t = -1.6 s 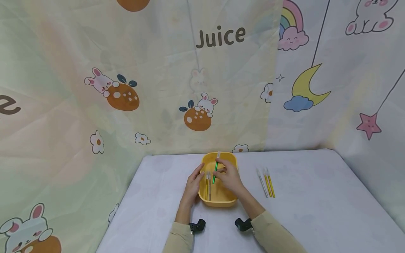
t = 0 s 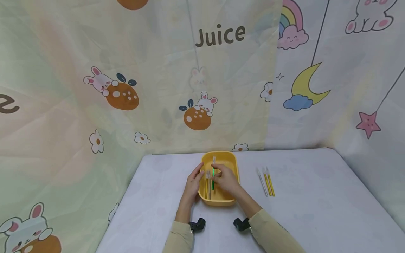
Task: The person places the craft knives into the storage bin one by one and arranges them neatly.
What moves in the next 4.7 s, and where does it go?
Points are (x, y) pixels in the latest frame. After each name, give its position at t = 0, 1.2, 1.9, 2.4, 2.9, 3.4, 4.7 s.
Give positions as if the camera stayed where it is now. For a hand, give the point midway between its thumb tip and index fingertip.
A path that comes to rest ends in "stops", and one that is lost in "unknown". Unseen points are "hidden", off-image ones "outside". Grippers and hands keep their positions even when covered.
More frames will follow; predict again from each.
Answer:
green craft knife: (213, 175) (214, 185) (214, 186) stops
right hand: (213, 172) (212, 182) (211, 185) (210, 185) (210, 186) (211, 183) (223, 165)

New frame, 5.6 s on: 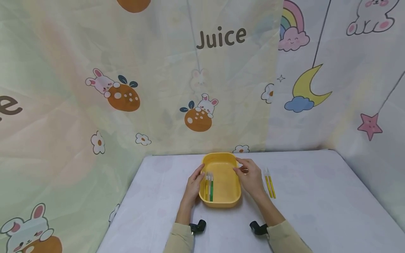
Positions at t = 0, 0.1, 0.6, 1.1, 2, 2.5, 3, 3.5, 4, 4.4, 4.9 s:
silver craft knife: (263, 185) (263, 185) (263, 185) (263, 185) (263, 185) (263, 185) (263, 185) (260, 185) (258, 186) (253, 184) (251, 177)
right hand: (236, 163) (237, 164) (238, 164) (242, 164) (249, 166) (256, 168) (259, 172) (257, 182) (255, 184) (250, 179) (252, 170)

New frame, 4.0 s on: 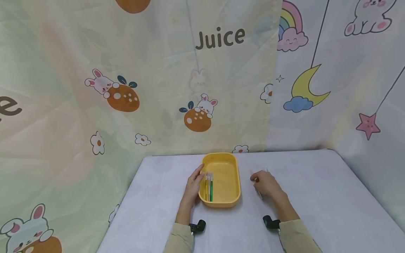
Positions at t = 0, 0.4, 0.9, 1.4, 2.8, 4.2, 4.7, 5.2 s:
silver craft knife: (257, 186) (252, 184) (250, 177) hidden (252, 180) (249, 174) (247, 175) (243, 173)
right hand: (254, 184) (249, 179) (251, 170) (247, 171) (248, 178) (249, 169) (248, 169) (242, 168)

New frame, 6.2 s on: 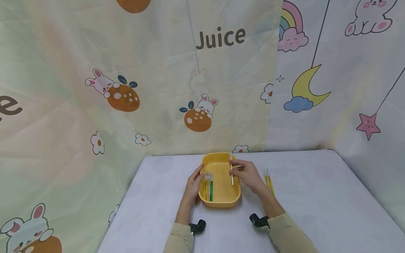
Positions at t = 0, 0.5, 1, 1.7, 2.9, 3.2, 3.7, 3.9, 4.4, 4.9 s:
silver craft knife: (232, 170) (225, 170) (219, 172) (214, 175) (214, 182) (214, 185) stops
right hand: (231, 167) (224, 168) (218, 170) (213, 173) (212, 180) (212, 182) (212, 185) stops

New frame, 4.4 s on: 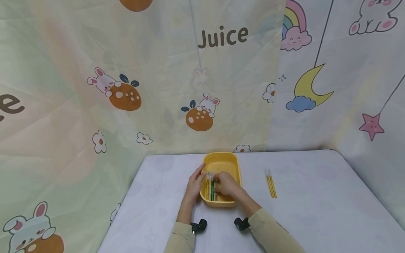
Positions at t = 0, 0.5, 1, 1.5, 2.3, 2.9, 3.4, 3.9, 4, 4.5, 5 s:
right hand: (214, 187) (214, 185) (215, 171) (218, 166) (230, 163) (240, 162) (245, 162) (249, 162) (250, 162) (259, 160) (264, 163)

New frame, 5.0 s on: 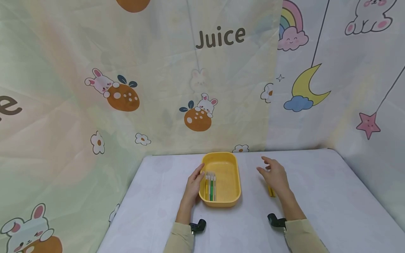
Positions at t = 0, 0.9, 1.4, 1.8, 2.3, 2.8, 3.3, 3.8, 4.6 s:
yellow craft knife: (269, 187) (269, 187) (269, 187) (269, 187) (269, 187) (261, 184) (259, 185) (258, 184) (255, 182)
right hand: (263, 163) (263, 167) (263, 171) (263, 172) (261, 173) (258, 182) (258, 183) (255, 182) (254, 177)

